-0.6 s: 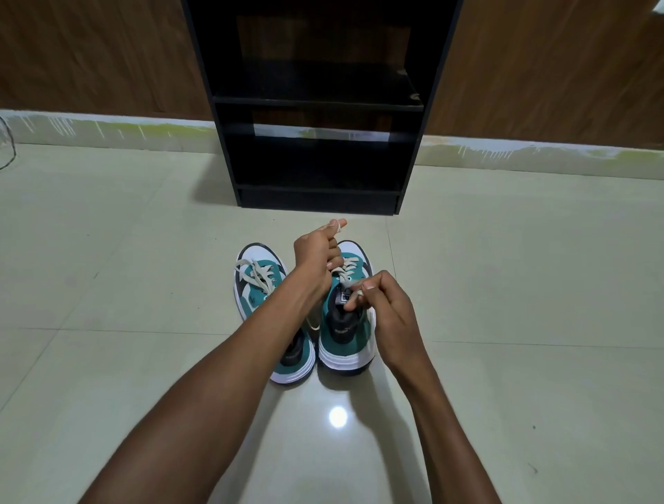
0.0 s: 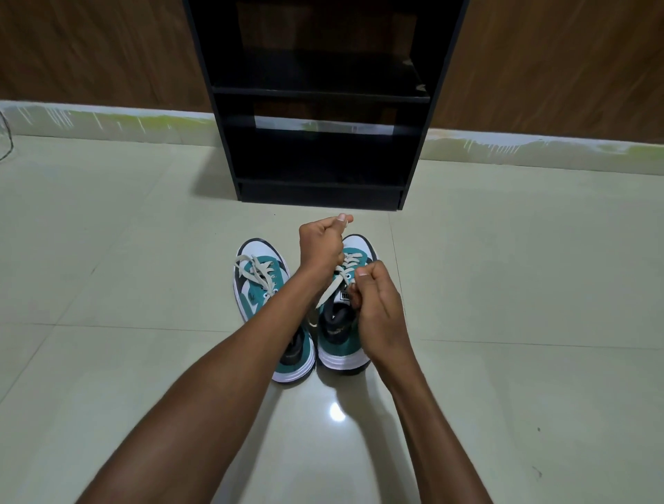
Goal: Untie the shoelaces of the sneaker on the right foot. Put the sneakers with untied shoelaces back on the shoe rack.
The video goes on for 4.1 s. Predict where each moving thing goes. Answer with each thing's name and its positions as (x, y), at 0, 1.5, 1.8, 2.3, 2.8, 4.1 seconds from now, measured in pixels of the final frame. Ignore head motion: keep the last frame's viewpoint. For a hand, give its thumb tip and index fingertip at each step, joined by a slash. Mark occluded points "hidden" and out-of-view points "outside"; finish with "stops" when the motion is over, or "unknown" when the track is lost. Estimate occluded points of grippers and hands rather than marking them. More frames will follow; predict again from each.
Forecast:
teal and white sneaker: (272, 308) (272, 308) (272, 308) (268, 306) (281, 245) outside
teal and white sneaker: (343, 302) (350, 306) (349, 306) (341, 300) (342, 241) outside
left hand: (340, 218)/(352, 221) (362, 224)/(366, 251) (343, 299)/(319, 294) (300, 366)/(272, 337) (304, 320)/(288, 310) outside
right hand: (360, 268)/(354, 287) (373, 285)/(376, 297) (339, 306)/(357, 310) (334, 353)/(336, 324) (325, 313)/(327, 308) outside

